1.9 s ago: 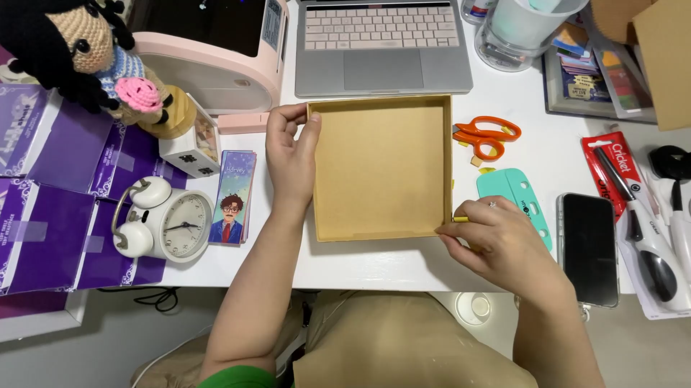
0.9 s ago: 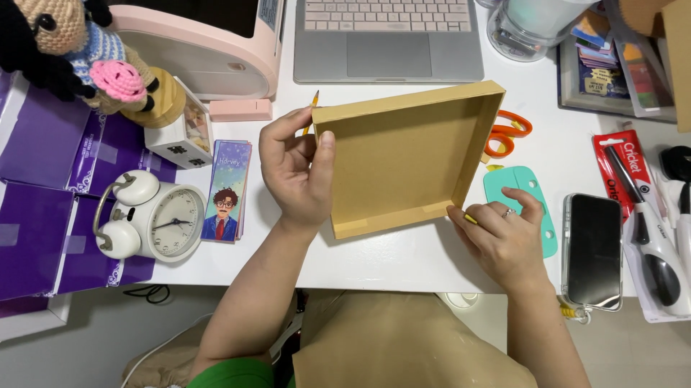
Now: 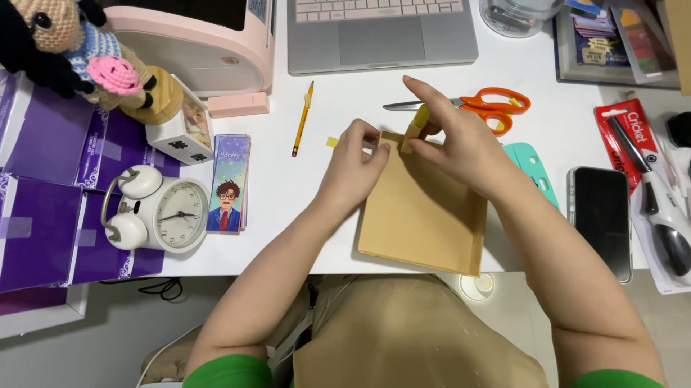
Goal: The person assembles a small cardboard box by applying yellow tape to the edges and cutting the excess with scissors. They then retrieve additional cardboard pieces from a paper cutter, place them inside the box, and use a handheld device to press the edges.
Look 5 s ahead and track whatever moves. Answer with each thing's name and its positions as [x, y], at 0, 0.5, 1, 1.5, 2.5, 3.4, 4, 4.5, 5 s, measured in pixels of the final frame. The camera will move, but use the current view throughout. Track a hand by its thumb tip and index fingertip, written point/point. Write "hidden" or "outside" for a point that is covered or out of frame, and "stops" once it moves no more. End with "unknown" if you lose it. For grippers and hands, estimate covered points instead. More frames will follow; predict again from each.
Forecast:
shallow brown cardboard box: [423, 207] [426, 212] [425, 212] [425, 213] [427, 209] [427, 209] [427, 210] [426, 218] [419, 220]
curled yellow tape strip: [418, 121] [399, 127] [392, 138] [392, 138] [392, 135] [394, 135] [397, 128] stops
left hand: [385, 144]/[377, 139] [377, 154]/[383, 136] [372, 153]/[383, 127] [376, 159]/[384, 131] [381, 160]/[381, 101] [384, 153]/[386, 103] [383, 149]/[384, 96] [380, 150]/[389, 129] [385, 139]/[399, 138]
right hand: [414, 147]/[405, 82] [398, 143]/[382, 97] [407, 145]/[376, 110] [411, 142]/[377, 110] [406, 144]/[376, 110] [407, 141]/[378, 106] [404, 137]/[380, 100] [415, 138]/[387, 96] [492, 117]/[491, 110]

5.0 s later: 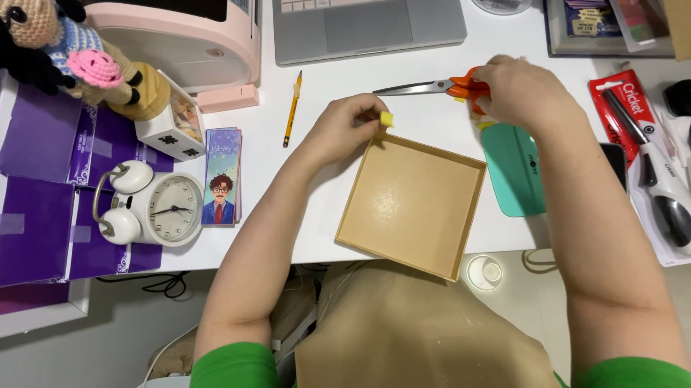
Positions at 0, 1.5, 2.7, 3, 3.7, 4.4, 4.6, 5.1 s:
orange-handled scissors: [453, 86] [466, 145] [466, 149] [467, 149] [464, 148] [465, 146] [466, 144] [469, 100]
curled yellow tape strip: [385, 119] [374, 126] [374, 124] [375, 123] [375, 123] [375, 121] [368, 112] [370, 112]
left hand: [372, 126]/[386, 125] [363, 131]/[384, 128] [366, 132]/[385, 121] [366, 132]/[385, 120] [370, 131]/[385, 120] [368, 130]/[385, 115] [356, 122]/[378, 107] [375, 133]/[376, 88]
right hand: [480, 99]/[480, 92] [498, 168]/[498, 143] [501, 164]/[485, 162] [499, 164]/[481, 163] [496, 162]/[479, 164] [501, 157]/[491, 161] [503, 155]/[482, 156] [497, 125]/[505, 117]

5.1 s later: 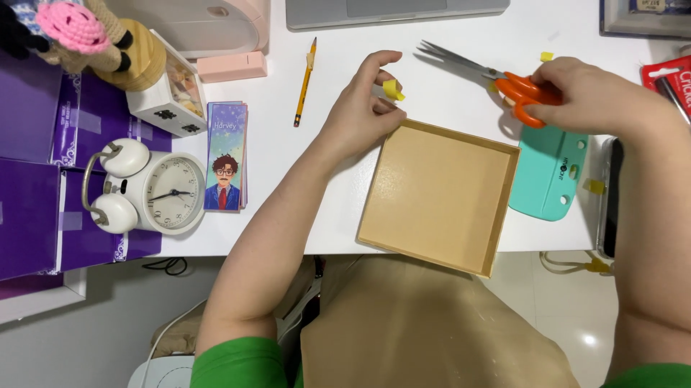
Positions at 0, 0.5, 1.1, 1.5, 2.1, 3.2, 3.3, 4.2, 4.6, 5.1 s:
shallow brown cardboard box: [439, 197] [446, 194] [448, 194] [447, 194] [447, 195] [446, 191] [446, 191] [435, 191] [410, 173] [409, 169]
orange-handled scissors: [501, 80] [488, 71] stops
curled yellow tape strip: [392, 91] [384, 97] [387, 96] [380, 92] [386, 87] [384, 94] [381, 91] [335, 106] stops
small tan tape piece: hidden hidden hidden hidden hidden [394, 107] [398, 106] [433, 96] [429, 91] [439, 90]
left hand: [396, 115]/[400, 63] [397, 116]/[393, 64] [391, 118]/[385, 70] [384, 116]/[376, 65] [366, 109]/[372, 51] [380, 91]/[395, 91] [374, 86]/[388, 85] [376, 154]/[374, 142] [407, 114]/[407, 89] [434, 90]/[431, 94]
right hand: [530, 111]/[539, 101] [507, 106]/[520, 75] [404, 120]/[405, 124] [400, 125]/[403, 124] [404, 117]/[402, 105] [401, 116]/[400, 96] [404, 115]/[402, 91] [438, 99]/[435, 99] [434, 88]/[433, 88] [445, 89]/[446, 87]

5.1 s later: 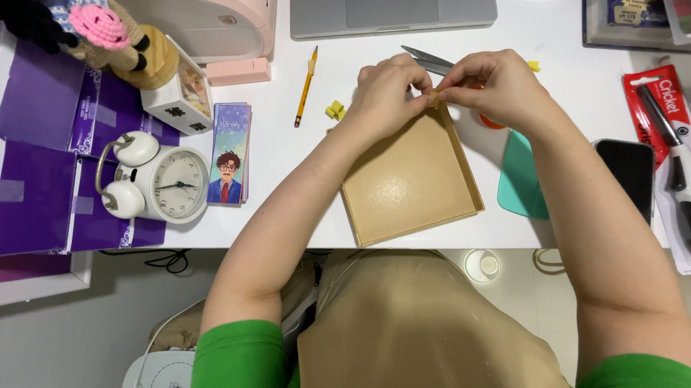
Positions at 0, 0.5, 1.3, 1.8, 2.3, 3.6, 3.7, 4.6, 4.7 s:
small tan tape piece: [434, 97] [436, 103] [465, 67] [466, 80] [436, 101] stops
left hand: [430, 97]/[426, 101] [431, 103]/[425, 101] [431, 103]/[450, 91] [427, 110]/[448, 82] [425, 109]/[425, 99] [429, 104]/[433, 88] [430, 106]/[432, 89] [417, 108]/[433, 85] [417, 108]/[434, 86]
right hand: [440, 96]/[440, 94] [440, 102]/[443, 100] [477, 65]/[479, 63] [475, 85]/[476, 79] [450, 100]/[450, 105] [457, 98]/[455, 106] [458, 98]/[454, 104] [462, 101]/[448, 105] [463, 101]/[452, 107]

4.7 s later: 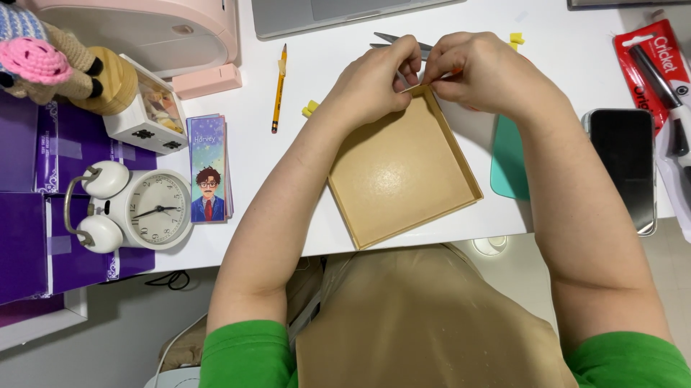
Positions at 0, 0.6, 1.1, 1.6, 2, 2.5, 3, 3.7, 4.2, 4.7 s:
shallow brown cardboard box: [397, 167] [400, 167] [401, 168] [402, 169] [401, 171] [399, 179] [397, 178] [388, 184] [381, 185] [377, 186]
orange-handled scissors: [428, 52] [428, 52] [428, 52] [428, 52] [428, 52] [465, 66] [496, 52] [558, 104] [530, 99] [517, 99]
small tan tape piece: [418, 88] [421, 88] [422, 88] [421, 84] [424, 83] [426, 89] [429, 96] [432, 105] [425, 104] [421, 106]
left hand: [396, 99]/[410, 74] [405, 96]/[415, 71] [412, 92]/[418, 67] [415, 93]/[417, 64] [412, 95]/[417, 67] [416, 98]/[421, 73] [429, 106]/[421, 77] [429, 97]/[430, 104] [415, 94]/[423, 103] [411, 100]/[420, 108]
right hand: [444, 86]/[433, 93] [444, 86]/[424, 86] [441, 87]/[426, 87] [440, 84]/[428, 84] [444, 73]/[430, 56] [492, 92]/[505, 61] [523, 75]/[530, 59] [611, 118]/[585, 100] [572, 105]/[550, 108] [561, 109]/[533, 109]

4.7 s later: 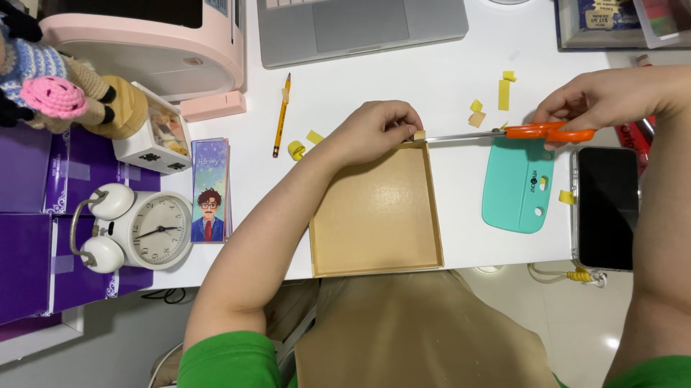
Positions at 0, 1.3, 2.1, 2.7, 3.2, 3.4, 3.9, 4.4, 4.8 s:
shallow brown cardboard box: [375, 209] [376, 209] [382, 208] [383, 205] [378, 210] [370, 210] [370, 207] [398, 160] [396, 167]
orange-handled scissors: [511, 133] [510, 131] [511, 84] [491, 89] [468, 112] stops
left hand: [410, 128]/[418, 136] [409, 127]/[420, 136] [420, 136]/[429, 61] [411, 124]/[424, 106] [328, 138]/[339, 73] [292, 158]/[286, 96] [305, 163]/[290, 113] [324, 183]/[269, 125] [328, 202]/[299, 144]
right hand: [553, 141]/[527, 139] [551, 139]/[525, 141] [545, 101]/[539, 88] [515, 103]/[512, 79] [424, 143]/[422, 143] [426, 146]/[423, 152] [422, 149]/[413, 150] [483, 121]/[475, 110] [478, 149]/[477, 135]

